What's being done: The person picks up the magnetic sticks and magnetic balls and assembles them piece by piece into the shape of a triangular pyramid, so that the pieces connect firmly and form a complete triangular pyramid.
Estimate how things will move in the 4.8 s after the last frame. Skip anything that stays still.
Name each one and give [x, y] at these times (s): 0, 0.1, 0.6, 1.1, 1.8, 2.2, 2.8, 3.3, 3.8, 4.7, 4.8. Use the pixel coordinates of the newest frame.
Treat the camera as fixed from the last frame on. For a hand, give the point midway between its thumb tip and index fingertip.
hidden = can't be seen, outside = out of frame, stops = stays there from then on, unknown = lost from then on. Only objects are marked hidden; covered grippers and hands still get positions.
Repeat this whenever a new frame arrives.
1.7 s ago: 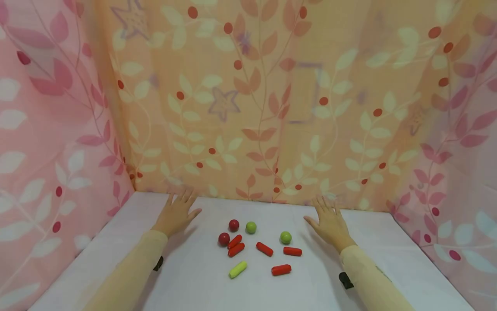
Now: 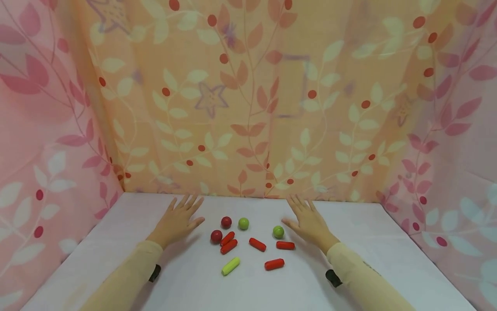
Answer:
left hand: [200, 211] [201, 212] [203, 216] [207, 218] unknown
right hand: [285, 210] [284, 211] [282, 216] [279, 219] [272, 224] [267, 226] [263, 226] [260, 225] [257, 225] [254, 236] [254, 237]

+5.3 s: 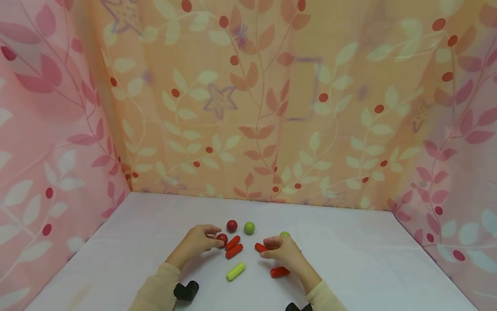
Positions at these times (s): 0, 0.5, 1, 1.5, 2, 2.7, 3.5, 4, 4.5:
red magnetic ball: [222, 240] [222, 240] [222, 242] [219, 237] [225, 235] [233, 238] [238, 239] [239, 240] [241, 241]
left hand: [221, 240] [220, 242] [220, 242] [218, 238] [224, 235] [232, 237] [237, 239] [238, 240] [240, 241]

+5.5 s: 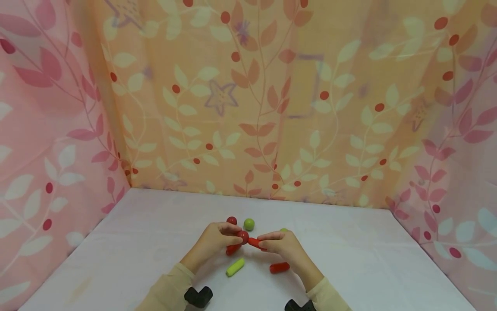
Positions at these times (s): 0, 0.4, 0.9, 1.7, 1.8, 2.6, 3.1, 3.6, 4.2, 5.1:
red magnetic ball: [243, 237] [245, 239] [247, 242] [250, 243] [249, 243] [252, 245] stops
red magnetic stick: [256, 244] [258, 248] [260, 253] [261, 256] [262, 256] [264, 260] stops
left hand: [242, 237] [243, 238] [246, 241] [248, 242] [248, 242] [250, 244] [247, 245] [238, 254] [234, 264] [234, 270]

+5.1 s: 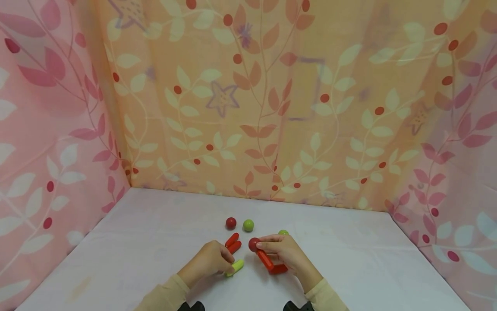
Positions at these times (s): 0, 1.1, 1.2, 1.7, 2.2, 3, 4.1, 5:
lime green magnetic stick: [235, 268] [242, 256] [243, 255] [245, 254] [245, 251] stops
left hand: [233, 270] [241, 260] [242, 259] [243, 258] [243, 254] [242, 252] stops

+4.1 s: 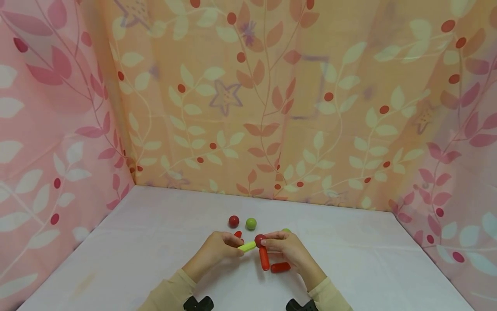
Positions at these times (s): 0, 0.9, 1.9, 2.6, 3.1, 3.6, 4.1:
left hand: [243, 252] [241, 251] [240, 248] [231, 232] [227, 223] [228, 219] [232, 221]

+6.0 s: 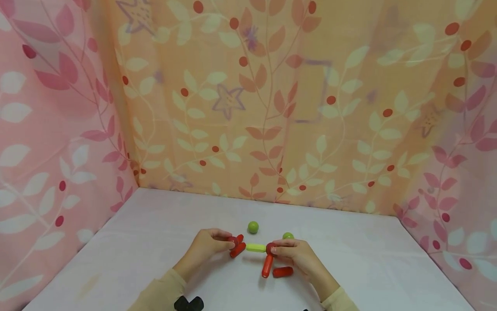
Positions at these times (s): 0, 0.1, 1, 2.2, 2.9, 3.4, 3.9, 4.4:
lime green magnetic stick: [256, 247] [255, 247] [255, 249] [251, 253] [253, 253] stops
red magnetic ball: [233, 243] [234, 245] [239, 247] [236, 255] [237, 256] [237, 263] [237, 259] [239, 254]
left hand: [232, 243] [233, 245] [237, 247] [235, 256] [236, 257] [235, 264] [234, 259] [236, 253]

